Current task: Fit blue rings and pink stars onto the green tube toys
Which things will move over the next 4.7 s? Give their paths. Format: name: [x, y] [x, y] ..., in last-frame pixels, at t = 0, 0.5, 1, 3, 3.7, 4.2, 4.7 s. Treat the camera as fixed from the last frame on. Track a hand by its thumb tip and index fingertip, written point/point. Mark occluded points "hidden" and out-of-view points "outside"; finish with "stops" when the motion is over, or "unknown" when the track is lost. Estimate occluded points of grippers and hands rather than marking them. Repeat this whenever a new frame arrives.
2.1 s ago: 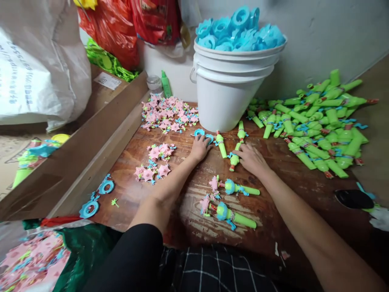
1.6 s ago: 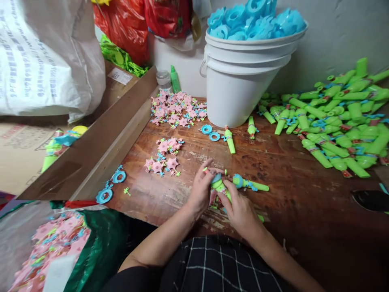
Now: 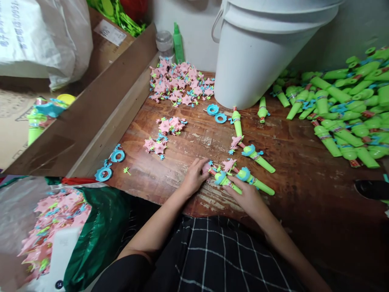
green tube toy: [227, 182] [227, 175] [228, 173] hidden hidden hidden hidden
green tube toy: [263, 109] [263, 109] [263, 109] [263, 109] [265, 137] [229, 172] [228, 182]
blue ring: [221, 178] [219, 173] [220, 169] hidden hidden hidden hidden
blue ring: [221, 118] [221, 118] [221, 118] [228, 146] [233, 150] stops
blue ring: [213, 109] [213, 109] [213, 109] [226, 135] [227, 138] stops
pink star: [207, 169] [208, 168] [205, 161] hidden hidden hidden hidden
left hand: [207, 172]/[210, 159] [208, 172]/[211, 158] [214, 171]/[205, 148] [228, 134]/[232, 126] [227, 141]/[226, 135] [231, 159]/[227, 145] [174, 125]/[176, 118]
right hand: [226, 185]/[224, 178] [225, 180]/[225, 180] [228, 180]/[228, 164] [305, 149]/[299, 135] [262, 139]/[264, 139] [231, 170]/[229, 168] [227, 173]/[224, 174]

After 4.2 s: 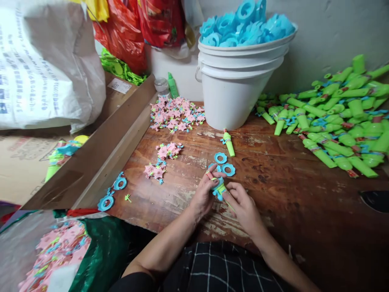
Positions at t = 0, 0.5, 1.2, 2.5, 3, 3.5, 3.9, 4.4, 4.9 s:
green tube toy: [222, 192] [224, 204] [228, 201] [233, 202] [229, 199] [226, 199] [203, 189] [214, 196] [214, 196]
green tube toy: [229, 144] [229, 144] [229, 144] [229, 144] [229, 144] [229, 144] [229, 144] [229, 144] [245, 159]
blue ring: [218, 186] [215, 189] [219, 188] [226, 199] [224, 197] [223, 198] [207, 191] stops
pink star: hidden [172, 148] [171, 153] [212, 189] [212, 189] [213, 190] [213, 189] hidden hidden
left hand: [221, 180]/[218, 166] [172, 149]/[173, 144] [180, 154]/[175, 148] [213, 192]/[214, 181] [213, 193]/[215, 180] [214, 195]/[215, 180] [215, 193]/[215, 179] [210, 174]/[209, 171] [216, 166]/[212, 152]
right hand: [224, 191]/[224, 188] [222, 194]/[220, 195] [226, 194]/[223, 194] [237, 207]/[234, 198] [235, 206]/[233, 197] [235, 206]/[233, 198] [224, 197]/[223, 201] [230, 153]/[234, 151] [242, 158]/[237, 153]

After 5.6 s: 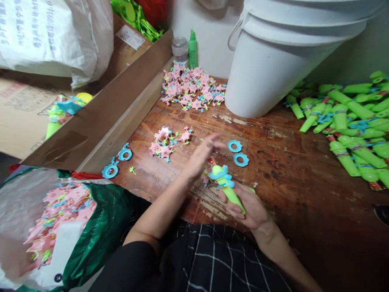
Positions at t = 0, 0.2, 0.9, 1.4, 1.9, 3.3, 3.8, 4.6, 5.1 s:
green tube toy: [245, 188] [245, 188] [245, 188] [245, 188] [245, 188] [255, 181] hidden hidden hidden
green tube toy: [228, 189] [220, 192] [234, 194] [234, 194] [235, 196] [248, 186] hidden hidden hidden
bunch of green tube toys: hidden hidden hidden hidden hidden hidden hidden [373, 160] [330, 169]
blue ring: [224, 180] [224, 180] [224, 180] [224, 180] [224, 180] [247, 176] hidden hidden hidden
blue ring: [219, 173] [210, 179] [226, 189] [226, 189] [227, 191] [240, 181] hidden hidden hidden
blue ring: [241, 160] [241, 160] [241, 160] [241, 160] [241, 160] [241, 160] [245, 153] [243, 156] [242, 158]
pink star: [185, 136] [185, 133] [210, 177] [210, 175] [210, 176] [225, 171] hidden hidden hidden
left hand: [211, 139]/[217, 133] [188, 132]/[187, 127] [212, 180]/[216, 168] [214, 181]/[217, 167] [215, 182]/[216, 167] [219, 154]/[222, 145] [245, 157]/[248, 144] [246, 159]/[251, 147] [246, 164]/[251, 150]
right hand: [230, 184]/[224, 190] [218, 184]/[212, 186] [232, 196]/[231, 187] [231, 197]/[231, 187] [234, 198]/[233, 189] [254, 190]/[247, 171] unknown

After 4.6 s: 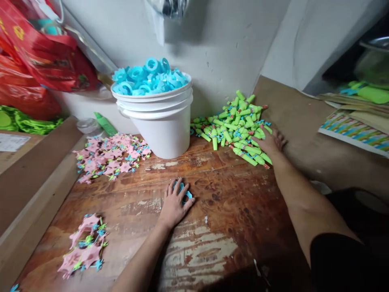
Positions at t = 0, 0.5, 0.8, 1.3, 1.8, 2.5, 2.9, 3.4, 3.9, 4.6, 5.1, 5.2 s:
green tube toy: hidden hidden hidden [205, 248] [183, 259] [193, 263] [193, 250] [201, 250] [193, 248] [190, 229] stops
green tube toy: hidden hidden [228, 197] [228, 197] [228, 197] [228, 197] [228, 197] [228, 197] [228, 197] [224, 195] [215, 209] [206, 216]
bunch of green tube toys: [254, 152] [243, 169] [248, 185] [246, 182] stops
blue ring: [187, 195] [187, 197] [185, 208] [178, 234] [177, 245] [181, 243] [184, 240] [192, 246] [186, 246] [183, 222] stops
blue ring: [179, 187] [180, 186] [179, 188] [179, 188] [179, 188] [179, 188] [179, 188] [179, 188] [179, 188] [179, 188] [173, 186] [175, 200]
pink star: hidden hidden hidden hidden hidden [97, 222] [152, 229] [174, 236] [175, 237] hidden hidden hidden
left hand: [190, 196]/[188, 184] [193, 201]/[189, 187] [192, 214]/[192, 204] [176, 231]/[178, 220] [170, 243]/[169, 220] [97, 225]/[96, 219] [143, 234]/[139, 226] [174, 244]/[174, 226] [175, 245]/[175, 225] [179, 200]/[175, 186] [174, 193]/[176, 182] [168, 196]/[170, 183]
right hand: [251, 138]/[261, 129] [238, 159]/[242, 147] [240, 177]/[233, 163] [223, 248]/[223, 255] [188, 267]/[181, 244] [189, 265]/[191, 260] [191, 260]/[191, 248] [200, 259]/[198, 240] [196, 256]/[197, 244] [217, 207]/[216, 195] [204, 222]/[210, 196] [198, 232]/[202, 202]

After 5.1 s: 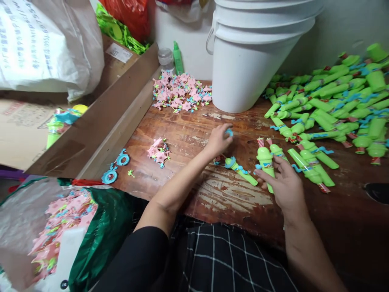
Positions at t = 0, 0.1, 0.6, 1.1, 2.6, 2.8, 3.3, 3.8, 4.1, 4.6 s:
green tube toy: [266, 167] [255, 167] [218, 184] [220, 185] [232, 181] [231, 182] [230, 180] [224, 173] [211, 162] [242, 170]
blue ring: [229, 133] [231, 142] [209, 172] [212, 174] [223, 177] [222, 177] [222, 176] [216, 169] [205, 159] [232, 165]
pink star: hidden hidden hidden [162, 139] [207, 168] [206, 168] [207, 167] [206, 165] [205, 163] [216, 157]
left hand: [228, 139]/[234, 131] [228, 135]/[232, 126] [201, 153]/[200, 142] [168, 146]/[170, 133] [213, 177]/[213, 160] [213, 177]/[213, 170] [212, 176]/[211, 171] [213, 177]/[212, 165] [213, 176]/[212, 163] [200, 133]/[200, 127]
right hand: [255, 169]/[266, 155] [248, 172]/[257, 155] [215, 188]/[209, 180] [219, 181]/[216, 181] [235, 188]/[233, 181] [235, 189]/[234, 182] [235, 189]/[234, 182] [232, 184]/[232, 180] [225, 172]/[230, 180] [242, 177]/[241, 168]

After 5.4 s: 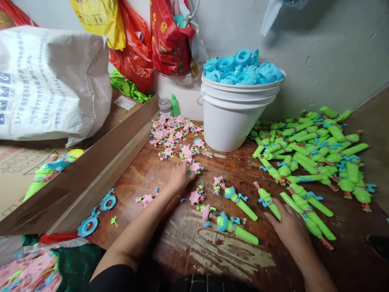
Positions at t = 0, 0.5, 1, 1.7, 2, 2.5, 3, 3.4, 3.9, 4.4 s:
green tube toy: [237, 230] [237, 230] [237, 230] [237, 230] [237, 230] [237, 230] [237, 230] [237, 230] [237, 230] [244, 216]
green tube toy: [269, 203] [260, 205] [222, 229] [222, 240] [224, 243] [231, 236] [234, 242] [233, 241] [221, 227] [242, 217]
blue ring: [222, 222] [222, 222] [222, 222] [222, 222] [222, 222] [222, 222] [222, 222] [222, 222] [222, 222] [233, 210]
blue ring: hidden [188, 174] [191, 173] [213, 228] [214, 226] [221, 227] [224, 235] [223, 234] [215, 225] [234, 213]
pink star: [205, 212] [205, 212] [205, 212] [205, 212] [205, 212] [205, 212] [205, 212] [205, 212] [205, 212] [218, 197]
pink star: [195, 197] [195, 197] [195, 197] [195, 197] [193, 203] [203, 219] [207, 221] [207, 221] [206, 220] [220, 202]
bunch of pink stars: [191, 161] [195, 184] [200, 185] [200, 185] [200, 185] [200, 185] [200, 185] [200, 185] [200, 185] [202, 178]
left hand: [192, 173]/[189, 165] [188, 189]/[187, 186] [187, 177]/[195, 170] [213, 229]/[212, 205] [199, 206]/[192, 190] [204, 223]/[200, 216] [209, 224]/[211, 211] [209, 225]/[212, 211] [209, 224]/[211, 209] [210, 188]/[213, 179]
right hand: [269, 207]/[270, 199] [259, 215]/[262, 199] [223, 233]/[222, 219] [219, 242]/[218, 233] [223, 239]/[223, 245] [228, 238]/[226, 236] [234, 247]/[230, 234] [233, 246]/[229, 233] [225, 233]/[226, 232] [242, 224]/[242, 210]

